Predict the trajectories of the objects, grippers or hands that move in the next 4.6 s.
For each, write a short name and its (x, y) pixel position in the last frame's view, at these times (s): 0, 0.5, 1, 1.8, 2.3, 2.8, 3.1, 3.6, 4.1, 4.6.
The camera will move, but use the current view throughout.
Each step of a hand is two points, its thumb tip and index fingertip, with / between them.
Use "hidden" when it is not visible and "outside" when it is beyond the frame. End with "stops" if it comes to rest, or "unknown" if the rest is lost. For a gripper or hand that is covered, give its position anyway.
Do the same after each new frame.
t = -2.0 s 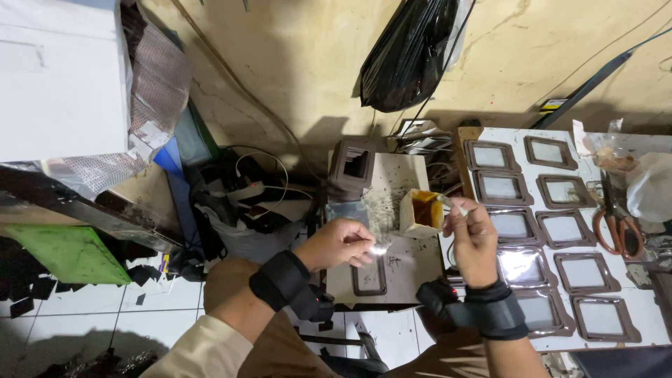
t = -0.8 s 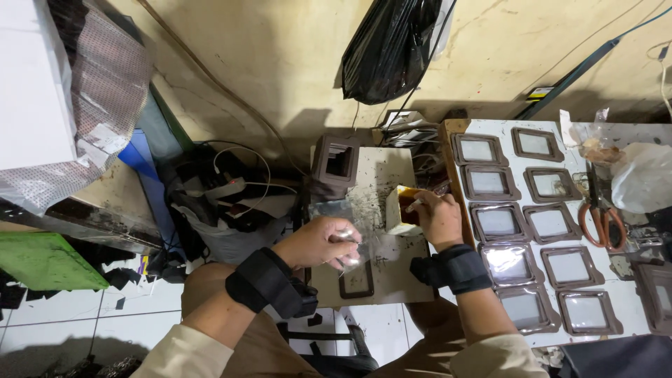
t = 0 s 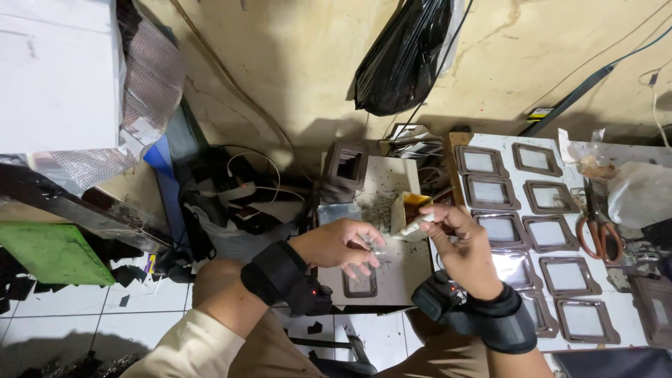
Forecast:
clear plastic sheet: (368, 247) (375, 249) (373, 247) (377, 239) (371, 232) (358, 234) (362, 230) (373, 232) stops
small white glue applicator: (415, 225) (404, 226) (404, 232) (408, 243) (437, 221) (418, 210) (417, 215) (431, 221) (420, 217) (417, 220)
left hand: (368, 257)/(381, 246) (367, 261)/(384, 247) (368, 258)/(385, 245) (368, 249)/(384, 234) (368, 232)/(371, 221) (358, 225)/(358, 218) (364, 223)/(366, 217) (372, 235)/(378, 217) (377, 244)/(385, 223) (378, 243)/(387, 222)
right hand: (421, 227)/(421, 214) (407, 232)/(407, 216) (409, 236)/(406, 223) (414, 248)/(411, 239) (443, 225)/(445, 217) (417, 212)/(417, 205) (420, 217)/(420, 210) (435, 221)/(435, 210) (424, 221)/(430, 216) (422, 224)/(428, 214)

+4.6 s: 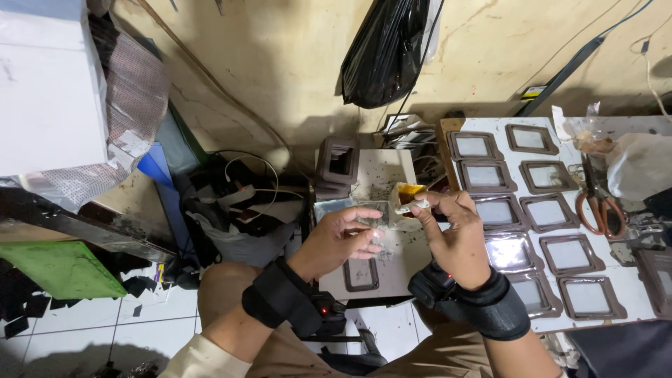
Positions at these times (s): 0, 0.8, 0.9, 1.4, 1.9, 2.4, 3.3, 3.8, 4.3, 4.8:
clear plastic sheet: (370, 226) (373, 211) (372, 211) (365, 203) (373, 222) (374, 219) (374, 221) (373, 213) (373, 208) (369, 203)
small white glue applicator: (410, 208) (403, 229) (403, 230) (410, 234) (418, 213) (411, 209) (413, 209) (410, 222) (404, 236) (433, 225)
left hand: (372, 234)/(380, 213) (371, 224)/(377, 203) (370, 222)/(375, 201) (361, 214)/(361, 207) (374, 226)/(364, 223) (376, 224)/(368, 220) (376, 225)/(369, 220) (376, 220)/(369, 215) (369, 219)/(364, 215) (366, 223)/(358, 219)
right hand: (414, 211)/(419, 201) (407, 235)/(408, 223) (406, 237)/(407, 226) (415, 242)/(416, 228) (423, 218)/(430, 211) (416, 214)/(421, 207) (417, 214)/(423, 207) (411, 227)/(416, 219) (402, 246)/(405, 232) (435, 233)/(441, 223)

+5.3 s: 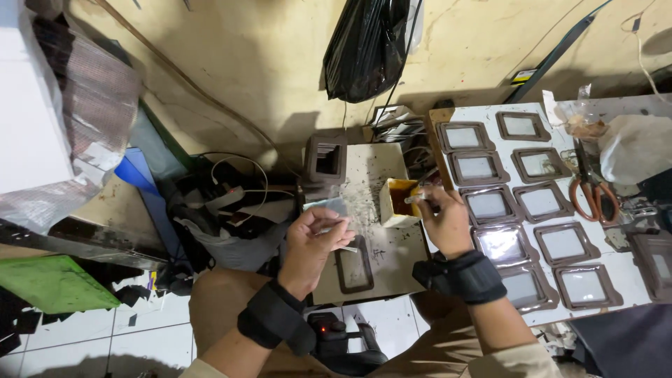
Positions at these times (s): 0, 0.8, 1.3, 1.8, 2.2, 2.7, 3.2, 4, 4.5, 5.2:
clear plastic sheet: (336, 230) (346, 228) (362, 235) (364, 242) (362, 240) (360, 228) (355, 221) (350, 233) (359, 246) (364, 252)
small white glue applicator: (415, 197) (412, 206) (409, 211) (399, 211) (395, 222) (393, 235) (391, 250) (423, 227) (412, 230) (394, 225)
left hand: (348, 224)/(336, 216) (349, 223)/(343, 216) (364, 241)/(365, 214) (365, 247)/(369, 216) (364, 242)/(368, 212) (360, 235)/(364, 205) (353, 234)/(356, 204) (353, 238)/(350, 213) (363, 245)/(362, 223) (344, 231)/(358, 232)
right hand: (417, 201)/(420, 195) (415, 205)/(412, 197) (415, 212)/(417, 203) (404, 215)/(407, 205) (402, 228)/(405, 214) (396, 241)/(397, 229) (390, 260)/(390, 246) (407, 242)/(408, 238) (390, 252)/(393, 242) (368, 255)/(380, 222)

